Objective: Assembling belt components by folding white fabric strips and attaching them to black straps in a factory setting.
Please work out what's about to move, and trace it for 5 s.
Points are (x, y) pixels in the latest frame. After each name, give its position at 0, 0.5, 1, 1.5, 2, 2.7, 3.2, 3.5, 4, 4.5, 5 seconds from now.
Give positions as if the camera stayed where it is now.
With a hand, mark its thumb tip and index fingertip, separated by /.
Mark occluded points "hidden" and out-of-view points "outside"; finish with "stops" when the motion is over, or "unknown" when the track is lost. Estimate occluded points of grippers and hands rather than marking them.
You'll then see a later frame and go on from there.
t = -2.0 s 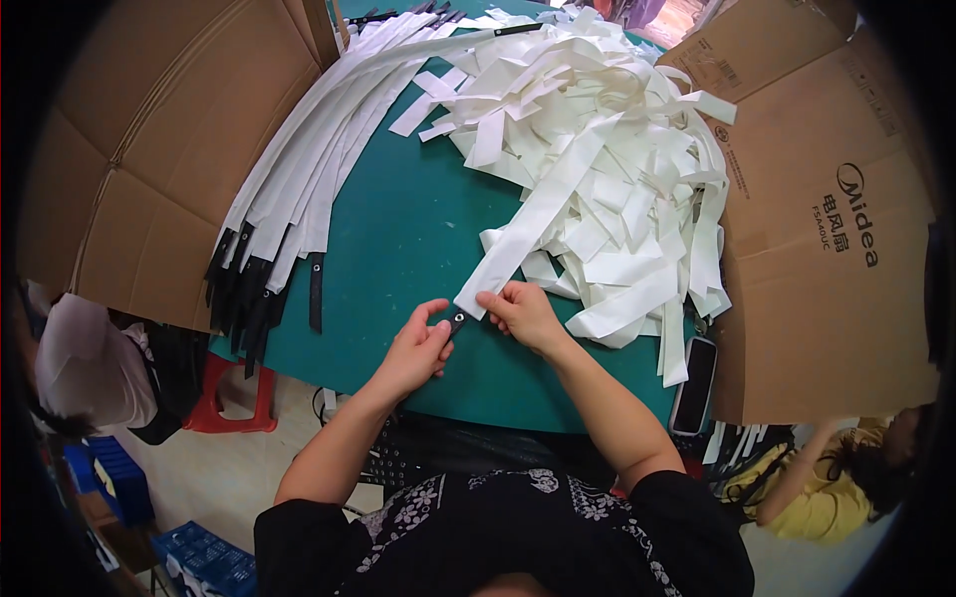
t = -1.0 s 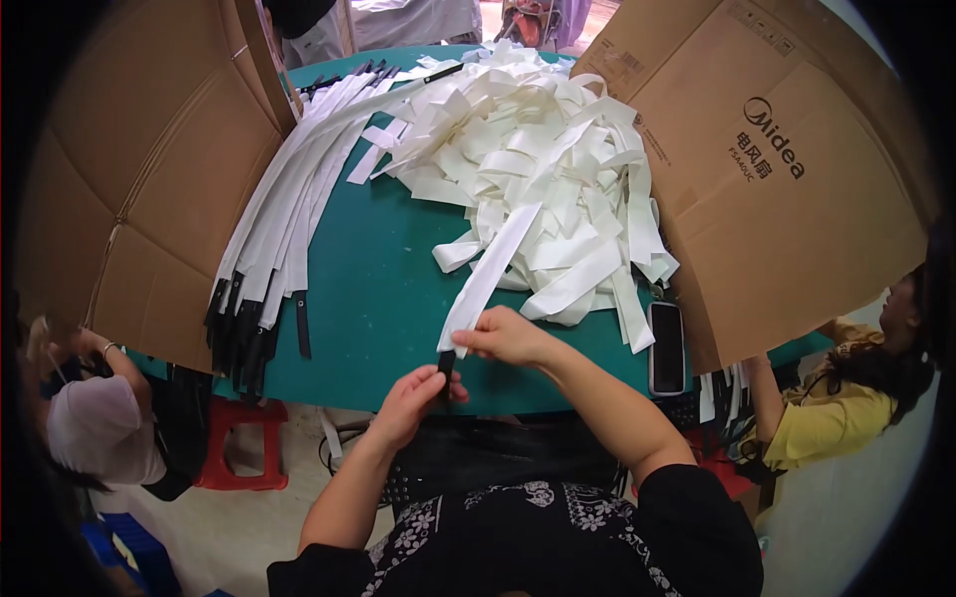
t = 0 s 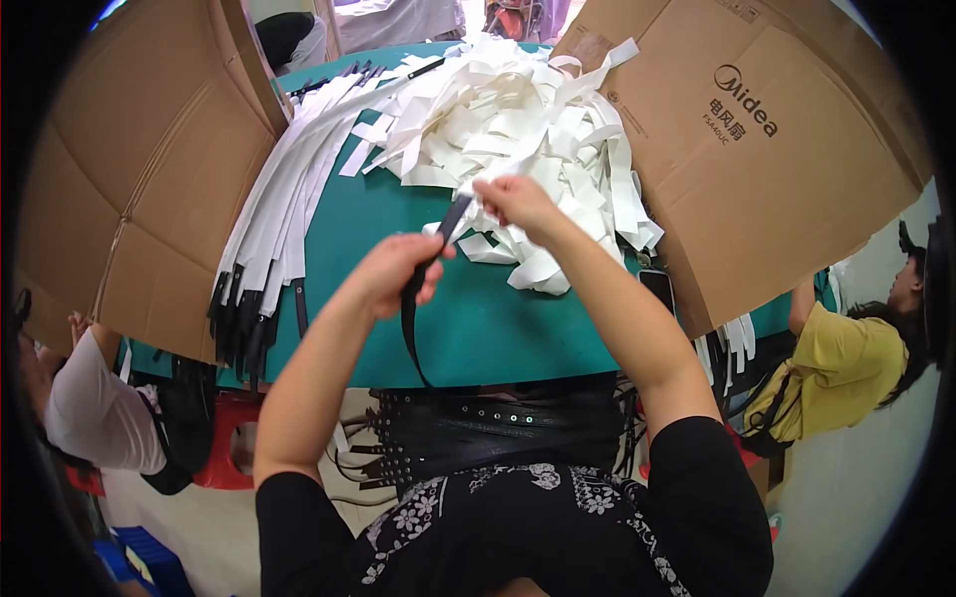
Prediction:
white fabric sleeve: (541, 131) (515, 208) (512, 209) (510, 217) (518, 211) (515, 266) (524, 202) (520, 218) (523, 257) (527, 241) (536, 228)
black strap with eyelets: (426, 266) (436, 364) (445, 355) (441, 379) (446, 380) (399, 469) (460, 357) (462, 381) (444, 450) (457, 429) (453, 407)
left hand: (440, 237)/(449, 256) (435, 370)/(442, 386) (440, 358)/(455, 374) (440, 359)/(453, 376) (435, 391)/(446, 405) (409, 450)/(413, 462) (466, 328)/(469, 346) (455, 382)/(464, 396) (428, 434)/(439, 449) (453, 418)/(469, 427) (447, 422)/(457, 428)
right hand: (474, 184)/(485, 206) (450, 344)/(467, 360) (462, 328)/(472, 348) (453, 355)/(465, 369) (467, 348)/(477, 368) (498, 264)/(485, 271) (481, 311)/(483, 330) (481, 347)/(486, 366) (454, 416)/(464, 431) (466, 400)/(481, 411) (477, 371)/(491, 386)

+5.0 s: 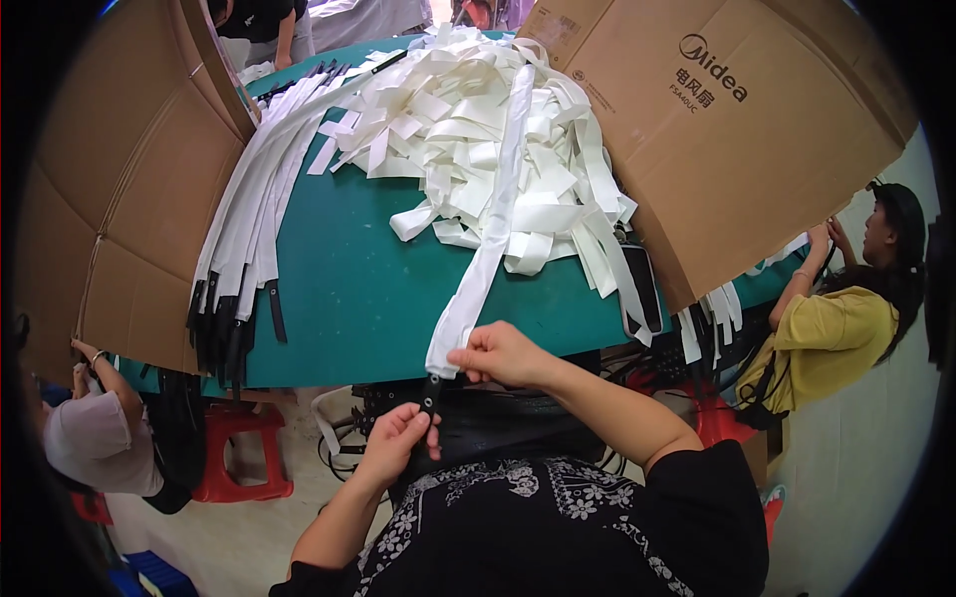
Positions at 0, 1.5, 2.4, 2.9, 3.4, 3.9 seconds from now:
white fabric sleeve: hidden (437, 182) (447, 260) (459, 275) (470, 275) (467, 266)
left hand: (426, 413)/(436, 418) (260, 225)/(253, 215) (397, 183)/(385, 193) (467, 302)/(435, 280) (360, 403)/(353, 424) (351, 390)/(356, 407)
right hand: (451, 358)/(467, 373) (445, 166)/(456, 175) (456, 293)/(461, 293) (472, 296)/(494, 270) (487, 337)/(496, 304) (488, 334)/(492, 298)

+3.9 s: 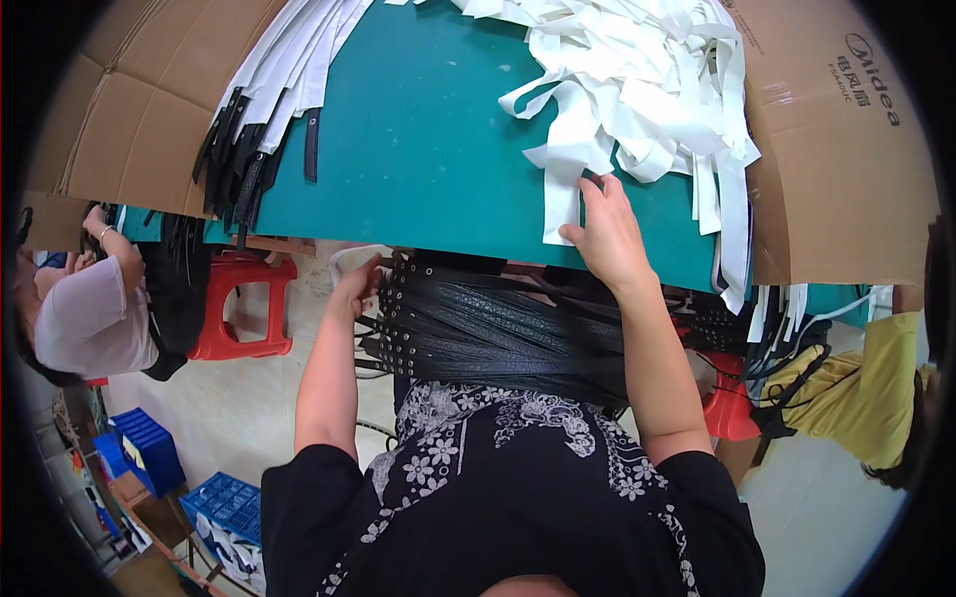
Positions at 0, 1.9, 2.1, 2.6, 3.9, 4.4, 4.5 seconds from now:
white fabric sleeve: (569, 142) (551, 145) (551, 144) (558, 148) (521, 146) (460, 191) (447, 202)
black strap with eyelets: hidden (527, 286) (533, 286) (525, 301) (527, 232) (454, 328) (437, 340)
left hand: (379, 255)/(380, 275) (525, 285)/(517, 340) (532, 285)/(522, 344) (542, 308)/(514, 339) (472, 313)/(488, 345) (419, 426)/(446, 426) (413, 422)/(439, 421)
right hand: (570, 230)/(586, 189) (564, 244)/(543, 248) (565, 242)/(544, 246) (547, 255)/(538, 254) (592, 133)/(547, 154) (515, 221)/(470, 242) (490, 239)/(452, 268)

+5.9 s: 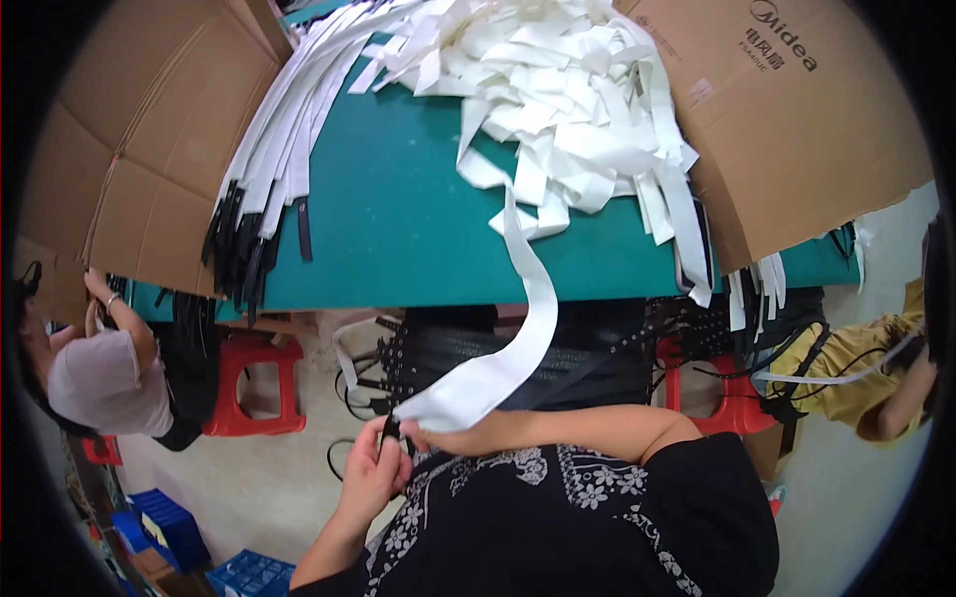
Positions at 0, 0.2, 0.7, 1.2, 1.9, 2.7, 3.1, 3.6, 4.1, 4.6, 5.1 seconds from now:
white fabric sleeve: (538, 306) (521, 288) (491, 182) (536, 93) (551, 125) (530, 133) (554, 119) (555, 112) (557, 123) (546, 117) (550, 97)
black strap with eyelets: (390, 431) (390, 477) (359, 447) (462, 238) (483, 277) (478, 313) (506, 278) (508, 286) (466, 312) (480, 289) (476, 272)
left hand: (390, 437)/(402, 428) (391, 439)/(400, 433) (362, 422)/(367, 440) (474, 204)/(479, 221) (480, 283)/(484, 268) (479, 291)/(488, 310) (505, 283)/(515, 288) (508, 288)/(511, 305) (470, 288)/(487, 305) (476, 299)/(490, 320) (477, 284)/(491, 302)
right hand: (407, 431)/(421, 437) (402, 449)/(405, 448) (531, 41)/(521, 44) outside (512, 244)/(510, 249) (494, 270)/(489, 275) (517, 246)/(512, 250) (527, 242)/(522, 246) (486, 268)/(484, 269) (491, 259)/(489, 262) (493, 240)/(494, 246)

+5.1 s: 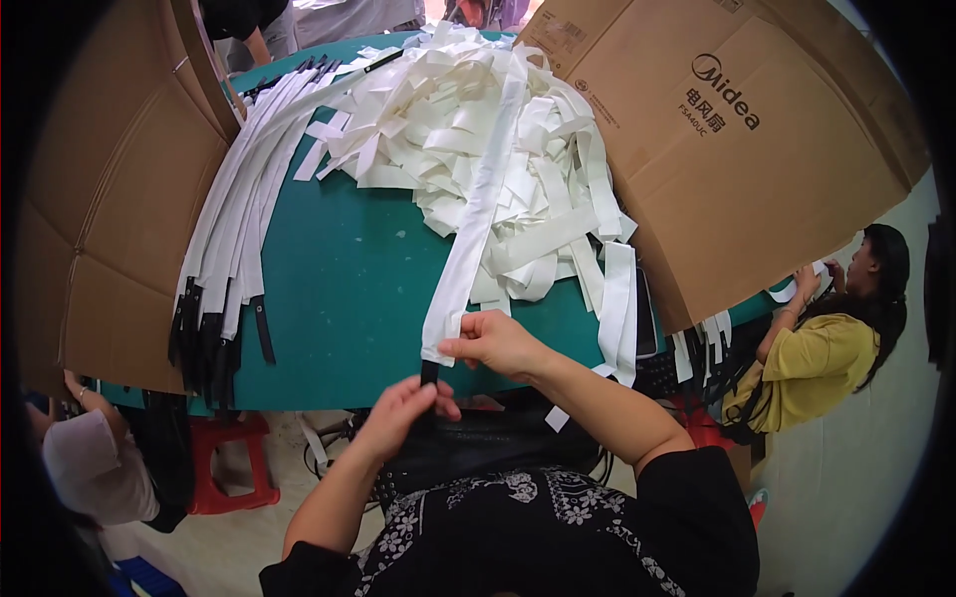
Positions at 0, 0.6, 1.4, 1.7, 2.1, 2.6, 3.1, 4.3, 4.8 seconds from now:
white fabric sleeve: (487, 194) (477, 205) (480, 218) (449, 231) (323, 191) (226, 170) hidden hidden hidden
black strap with eyelets: (429, 378) (419, 388) (409, 442) (355, 439) (220, 355) hidden hidden hidden hidden
white fabric sleeve: (545, 236) (545, 236) (545, 236) (545, 236) (545, 236) (545, 236) (545, 236) (517, 312) (501, 305)
left hand: (431, 390)/(446, 403) (428, 388)/(442, 400) (405, 423)/(421, 429) (366, 420)/(378, 426) (218, 338)/(219, 329) (177, 248)/(173, 246) (466, 332)/(465, 325) (461, 420)/(451, 421) (428, 488)/(421, 471)
right hand: (442, 347)/(443, 350) (438, 364)/(440, 365) (417, 418)/(420, 414) (430, 288)/(413, 287) (449, 13)/(437, 15) (352, 116)/(361, 122) (624, 282)/(631, 275) (521, 345)/(521, 355) (486, 352)/(478, 358)

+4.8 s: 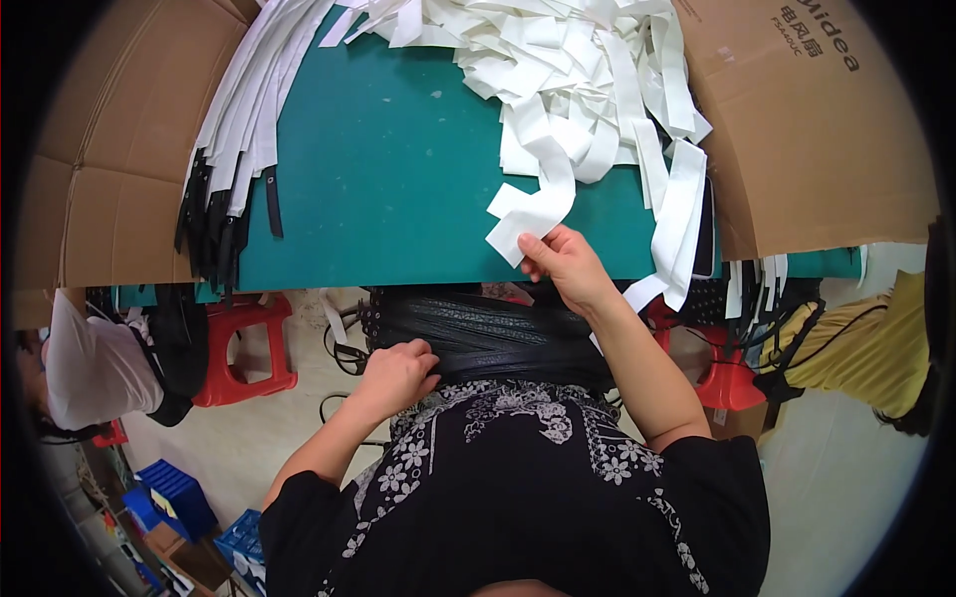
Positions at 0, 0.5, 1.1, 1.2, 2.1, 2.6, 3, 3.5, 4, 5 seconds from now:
white fabric sleeve: (550, 172) (501, 199) (521, 163) (531, 164) (524, 156) (532, 154) (535, 166) (544, 181) (502, 172) (536, 179)
black strap with eyelets: hidden (398, 265) (367, 170) (455, 203) (476, 221) (480, 244) (478, 260) (470, 268) (451, 294) hidden
left hand: (437, 384)/(433, 364) (381, 278)/(373, 266) (407, 170)/(424, 183) (471, 204)/(474, 219) (449, 239)/(467, 289) (454, 266)/(466, 317) (456, 289)/(461, 325) (457, 291)/(474, 322) (456, 312)/(466, 314) (541, 258)/(560, 255)
right hand: (523, 233)/(514, 238) (466, 299)/(453, 302) (531, 222)/(515, 215) (524, 219)/(510, 215) (539, 177)/(526, 172) (530, 168)/(524, 173) (504, 196)/(502, 196) (485, 212)/(484, 207) (455, 244)/(452, 248) (549, 295)/(549, 305)

